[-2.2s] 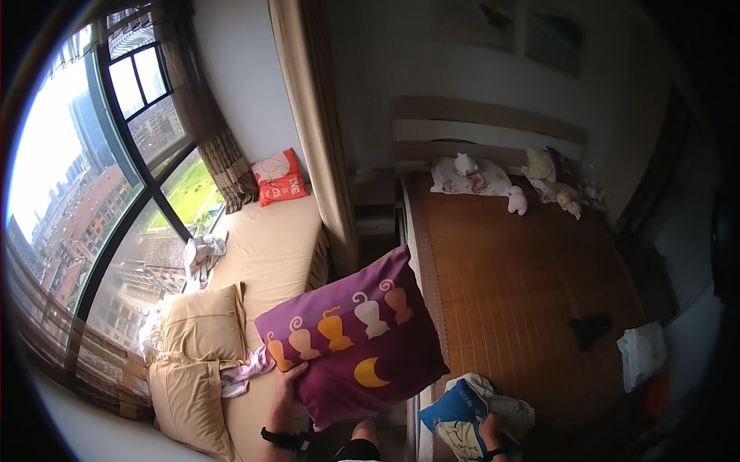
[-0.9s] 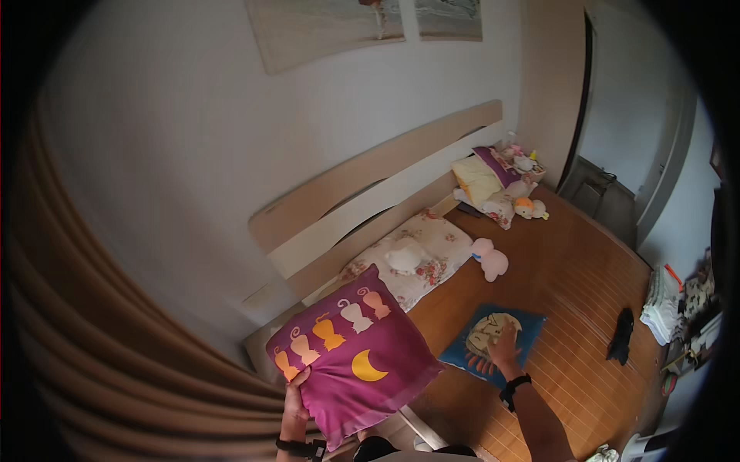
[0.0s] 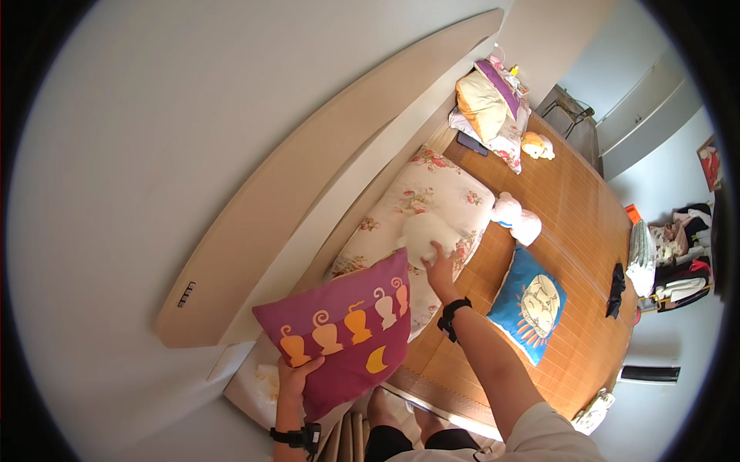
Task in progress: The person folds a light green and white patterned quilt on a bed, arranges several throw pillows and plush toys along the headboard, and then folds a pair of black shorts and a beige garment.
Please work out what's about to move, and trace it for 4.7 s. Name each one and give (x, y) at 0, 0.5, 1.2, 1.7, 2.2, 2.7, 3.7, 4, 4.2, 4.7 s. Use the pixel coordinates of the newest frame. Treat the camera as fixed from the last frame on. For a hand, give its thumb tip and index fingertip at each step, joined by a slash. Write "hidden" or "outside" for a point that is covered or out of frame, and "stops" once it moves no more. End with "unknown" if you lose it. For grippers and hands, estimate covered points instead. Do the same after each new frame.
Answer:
magenta cushion with cats and moon: (345, 333) (378, 259) (390, 195) (399, 197) (399, 197) (399, 197) (402, 206) (371, 237) (378, 232) (372, 234)
blue cushion with lion drawing: (528, 304) (528, 304) (528, 304) (528, 304) (533, 310) (550, 301) (524, 248) (501, 207) (467, 172) (430, 155)
round white plush toy: (427, 238) (464, 279) (467, 373) (451, 382) (479, 378) stops
left hand: (323, 356)/(310, 339) (373, 259)/(353, 229) (395, 159)/(388, 134) (412, 325)/(407, 302) (469, 374)/(458, 370) (428, 370)/(425, 370) (389, 258)/(372, 250) (368, 291)/(349, 285) stops
right hand: (421, 260)/(434, 241) (473, 302)/(478, 308) (483, 390)/(491, 388) (515, 355)/(517, 364) (528, 337)/(529, 335) (562, 303)/(565, 292) (545, 231)/(546, 220) (520, 187)/(523, 179) (485, 144)/(497, 147) (424, 158)/(454, 139)

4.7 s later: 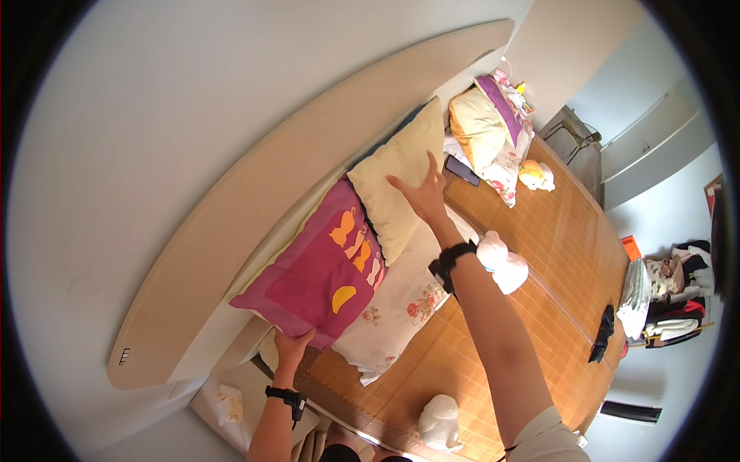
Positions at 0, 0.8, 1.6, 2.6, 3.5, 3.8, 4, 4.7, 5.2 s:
magenta cushion with cats and moon: (320, 268) (327, 269) (327, 269) (327, 269) (308, 308) (326, 262) (323, 265) (342, 297) (342, 297)
blue cushion with lion drawing: (399, 176) (486, 277) (487, 254) (419, 179) (409, 180) stops
round white plush toy: (441, 423) (441, 423) (441, 423) (441, 423) (441, 423) (441, 423) (441, 423) (435, 406) (416, 430)
left hand: (316, 329)/(298, 316) (384, 316)/(404, 326) (487, 269)/(505, 205) (392, 161)/(377, 148) (265, 336)/(250, 312) (280, 279)/(268, 258) (282, 269)/(273, 254) (365, 422)/(357, 417) (408, 429)/(415, 396)
right hand: (389, 180)/(432, 156) (518, 306)/(514, 301) (537, 216)/(526, 207) (451, 449)/(459, 441) (444, 438)/(445, 434) (443, 448)/(441, 447) (446, 455)/(443, 454) (431, 424)/(453, 411) (444, 430)/(429, 431)

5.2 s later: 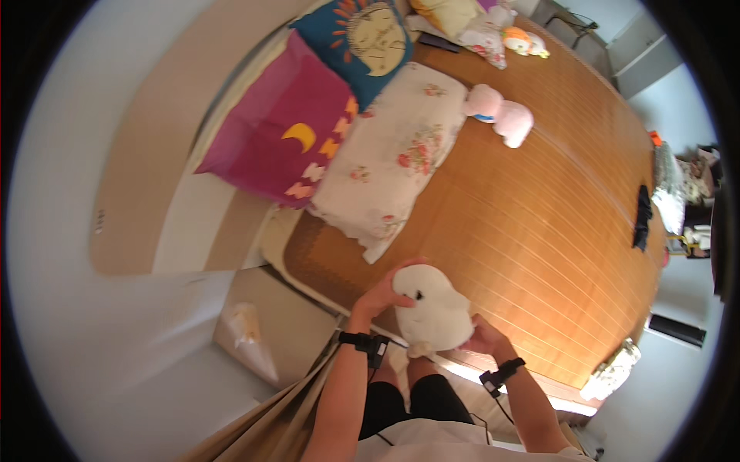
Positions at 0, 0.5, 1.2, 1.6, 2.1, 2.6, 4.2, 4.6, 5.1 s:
round white plush toy: (430, 308) (284, 254) (287, 247) stops
left hand: (415, 301)/(422, 259) (292, 273)/(264, 244) (337, 364)/(330, 361) (450, 309)/(444, 306) (560, 401)/(555, 395) (584, 408)/(582, 404) (664, 335)/(662, 333) (665, 313)/(663, 314) (681, 218)/(680, 218)
right hand: (471, 315)/(454, 319) (455, 337)/(449, 338) (483, 386)/(481, 382) (499, 436)/(498, 432) outside outside (669, 341)/(665, 342) (679, 277)/(676, 277) (692, 218)/(688, 217)

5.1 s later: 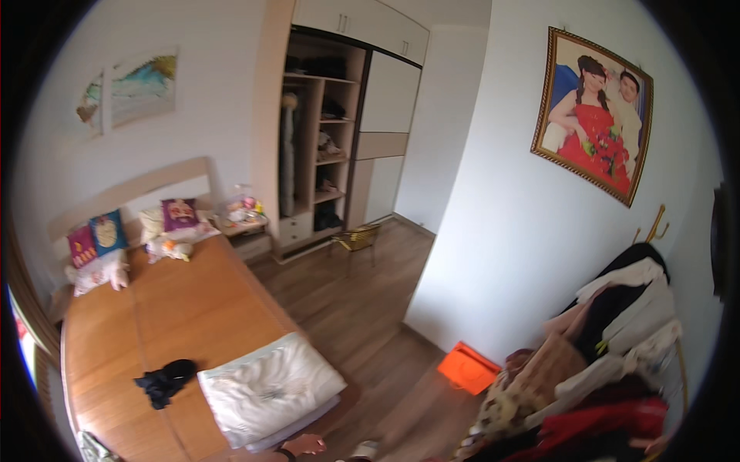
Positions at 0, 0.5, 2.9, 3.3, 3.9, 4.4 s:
purple Hello cat cushion: (179, 214) (179, 214) (179, 214) (178, 217) (193, 186) (197, 191)
left hand: (320, 449)/(320, 450) (397, 345)/(395, 347) (194, 235)/(191, 247) (187, 222)/(185, 224) (171, 210)/(159, 212) (157, 222)/(151, 219)
right hand: (420, 461)/(416, 460) (443, 367)/(443, 369) (225, 202)/(225, 204) (186, 201)/(181, 201) (200, 179)/(198, 178) (207, 182)/(207, 178)

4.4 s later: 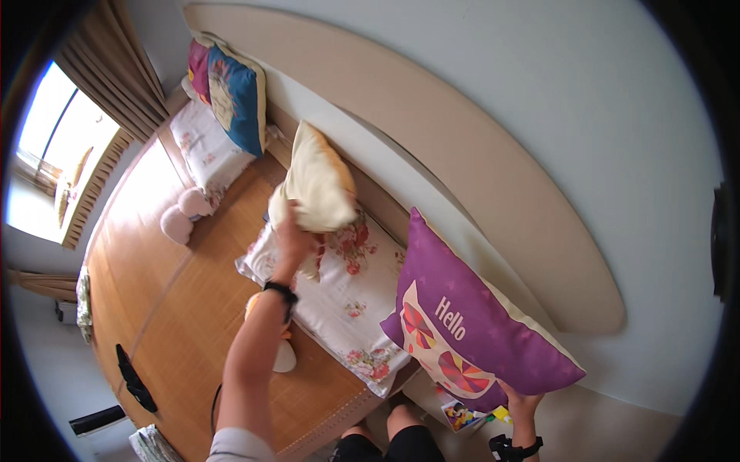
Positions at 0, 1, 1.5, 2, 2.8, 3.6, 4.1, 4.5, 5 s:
purple Hello cat cushion: (472, 323) (421, 267) (418, 280) stops
yellow giraffe cushion with cream back: (314, 187) (212, 279) (211, 347) (310, 213) (315, 199) stops
pink plush toy with blue trim: (185, 215) (185, 215) (185, 215) (185, 215) (185, 215) (280, 159) (285, 151) (290, 151) (261, 151)
left hand: (298, 224)/(289, 203) (177, 309)/(181, 297) (168, 341)/(171, 317) (167, 313)/(176, 312) (221, 304)/(199, 306) (220, 307)/(199, 305) (222, 306)/(200, 303) stops
right hand: (498, 378)/(524, 359) (416, 338)/(422, 327) (233, 369)/(189, 290) (324, 213)/(330, 180) (228, 219)/(206, 196) (270, 148)/(284, 143) (273, 146)/(279, 122) (271, 138)/(296, 118) (273, 337)/(249, 318)

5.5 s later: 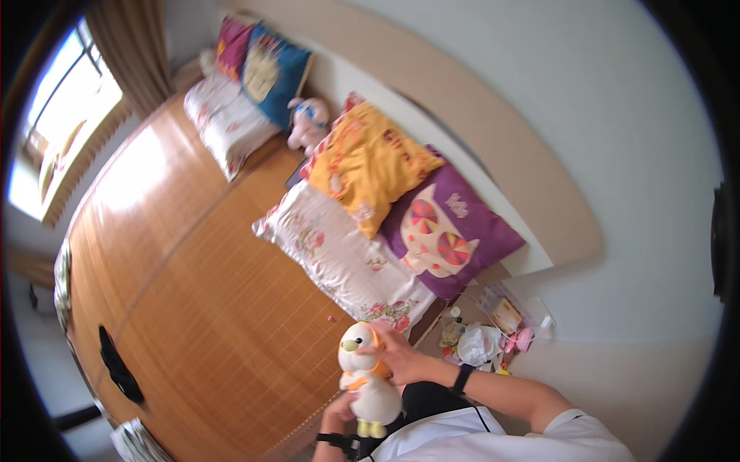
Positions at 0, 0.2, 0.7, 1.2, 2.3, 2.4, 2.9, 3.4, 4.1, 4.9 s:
white duck plush with orange hood: (368, 378) (425, 366) (511, 328) (499, 300) (478, 300) stops
left hand: (358, 389)/(369, 382) (414, 387)/(417, 369) (439, 314)/(437, 281) (413, 292)/(420, 275) outside outside outside outside outside outside
right hand: (381, 370)/(364, 344) (437, 366)/(446, 323) (518, 336)/(538, 320) (495, 313)/(521, 296) (454, 390)/(455, 385) (457, 404)/(457, 399) (440, 457)/(440, 452) outside outside outside

